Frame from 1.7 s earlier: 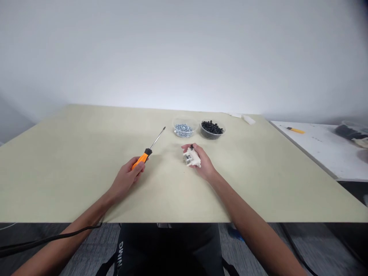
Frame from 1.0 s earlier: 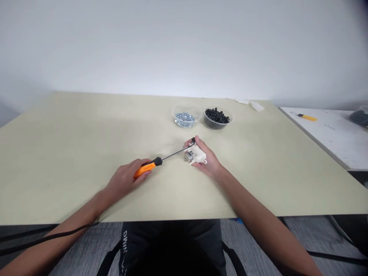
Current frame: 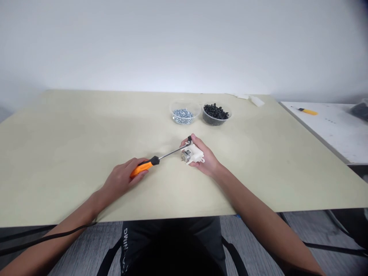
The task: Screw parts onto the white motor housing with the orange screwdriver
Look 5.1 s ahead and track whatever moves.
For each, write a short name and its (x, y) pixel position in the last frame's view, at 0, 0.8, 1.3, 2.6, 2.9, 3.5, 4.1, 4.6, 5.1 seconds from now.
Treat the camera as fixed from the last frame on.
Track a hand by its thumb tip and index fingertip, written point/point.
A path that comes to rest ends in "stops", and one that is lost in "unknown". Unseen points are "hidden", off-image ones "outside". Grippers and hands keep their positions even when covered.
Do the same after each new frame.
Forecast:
orange and black screwdriver: (152, 162) (152, 161) (146, 166) (140, 172) (139, 166) (132, 148) (137, 173) stops
white motor housing: (193, 153) (193, 153) (191, 162) (187, 173) (186, 175) (181, 167) (185, 170) stops
left hand: (145, 170)/(147, 161) (144, 169)/(145, 161) (138, 173)/(135, 176) (124, 180)/(127, 179) (117, 162)/(123, 168) (122, 159)/(124, 157) (132, 181)/(130, 182) (134, 182)/(128, 186) (134, 181)/(129, 185)
right hand: (192, 134)/(183, 146) (193, 134)/(183, 145) (184, 156)/(183, 154) (181, 169)/(180, 170) (180, 171)/(180, 172) (176, 161)/(175, 160) (184, 147)/(175, 160) stops

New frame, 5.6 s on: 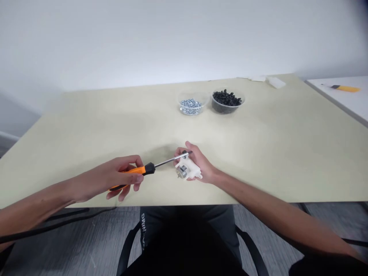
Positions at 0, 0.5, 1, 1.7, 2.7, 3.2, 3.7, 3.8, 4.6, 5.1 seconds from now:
orange and black screwdriver: (147, 169) (144, 145) (142, 94) (297, 152) (214, 147) (210, 153) (210, 153) (210, 153) (213, 151) (213, 150)
white motor housing: (188, 167) (181, 154) (188, 156) (195, 161) (171, 135) (170, 135) (170, 136) (169, 136) (172, 139) (172, 140)
left hand: (144, 175)/(136, 182) (138, 159)/(141, 150) (157, 79)/(147, 66) (193, 161)/(190, 146) (166, 128)/(175, 124) (172, 142)/(174, 123) (175, 140)/(177, 127) (174, 139)/(177, 127) (178, 145)/(178, 130) (176, 144)/(178, 130)
right hand: (185, 141)/(178, 156) (175, 150)/(177, 148) (194, 140)/(199, 126) outside/(311, 146) (211, 154)/(209, 151) (210, 159)/(209, 153) (210, 159)/(210, 154) (211, 159)/(210, 154) (212, 156)/(212, 152) (212, 156)/(213, 153)

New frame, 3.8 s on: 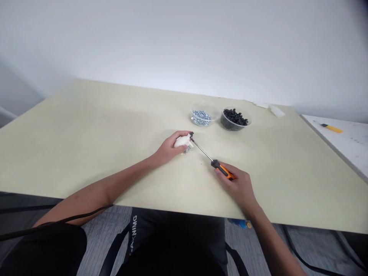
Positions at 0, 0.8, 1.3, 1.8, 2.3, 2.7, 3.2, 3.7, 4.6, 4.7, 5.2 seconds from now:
orange and black screwdriver: (216, 165) (219, 163) (219, 163) (218, 166) (218, 167) (220, 165) (218, 164) (222, 165) (227, 170) (226, 169) (223, 168)
white motor housing: (183, 143) (185, 146) (185, 146) (184, 144) (184, 145) (186, 147) (186, 147) (192, 148) (190, 152) stops
left hand: (188, 146)/(191, 135) (190, 152)/(191, 138) (188, 151)/(191, 138) (188, 148)/(188, 136) (191, 147)/(190, 133) (191, 147)/(190, 136) (191, 148)/(188, 134) (195, 155)/(193, 140) (185, 162)/(193, 147) stops
right hand: (217, 171)/(215, 165) (219, 168)/(218, 165) (219, 168)/(218, 165) (218, 173)/(217, 167) (218, 173)/(216, 166) (223, 171)/(222, 159) (220, 170)/(219, 159) (225, 173)/(225, 162) (232, 177)/(228, 165) (230, 177)/(227, 166) (223, 171)/(223, 181)

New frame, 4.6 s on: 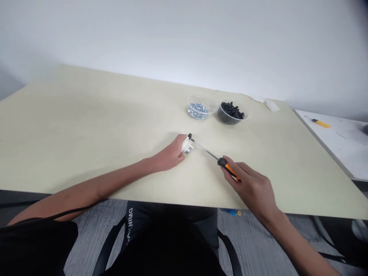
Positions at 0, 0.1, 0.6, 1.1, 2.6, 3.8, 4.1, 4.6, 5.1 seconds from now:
orange and black screwdriver: (223, 163) (222, 162) (219, 161) (223, 157) (226, 163) (224, 162) (218, 164) (212, 138) (210, 136)
left hand: (181, 155)/(190, 141) (181, 155)/(189, 141) (181, 154)/(188, 139) (182, 149)/(189, 127) (185, 160)/(192, 147) (184, 152)/(190, 135) (186, 150)/(189, 133) (190, 152)/(194, 141) (191, 154)/(194, 141)
right hand: (227, 170)/(224, 158) (226, 169)/(223, 159) (219, 164)/(218, 173) (224, 165)/(222, 155) (231, 171)/(228, 161) (225, 168)/(226, 162) (220, 166)/(215, 170) (202, 144)/(202, 142) (201, 141)/(202, 144)

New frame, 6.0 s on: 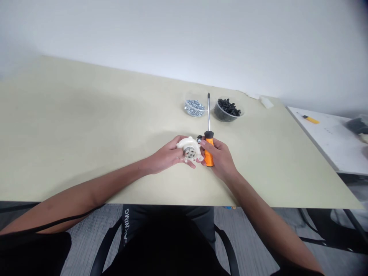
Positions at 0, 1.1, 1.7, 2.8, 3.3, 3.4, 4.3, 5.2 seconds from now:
orange and black screwdriver: (209, 136) (205, 142) (203, 145) (215, 147) (219, 147) stops
left hand: (190, 155)/(194, 143) (190, 160)/(194, 146) (187, 162)/(198, 152) (181, 152)/(189, 143) stops
right hand: (201, 141)/(200, 145) (199, 151)/(197, 146) (200, 154)/(200, 151) (214, 151)/(219, 145) (201, 154)/(199, 145) (200, 153)/(199, 146) (200, 152)/(197, 146) (200, 150)/(198, 142)

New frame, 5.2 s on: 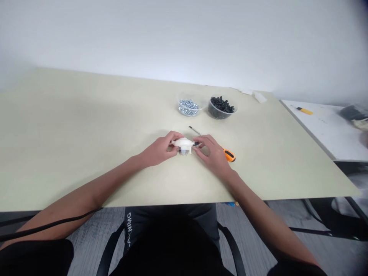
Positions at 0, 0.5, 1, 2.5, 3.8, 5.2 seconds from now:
white motor housing: (184, 146) (183, 143) (185, 134) (187, 135) (188, 136) (151, 107)
left hand: (177, 149)/(183, 139) (179, 136)/(182, 137) (181, 138)/(181, 138) (181, 142)/(179, 140) (191, 143)/(184, 138) (153, 113)/(146, 110)
right hand: (196, 148)/(193, 140) (195, 145)/(192, 142) (195, 140)/(196, 141) (202, 138)/(198, 139) (199, 143)/(201, 132) (202, 142)/(203, 135)

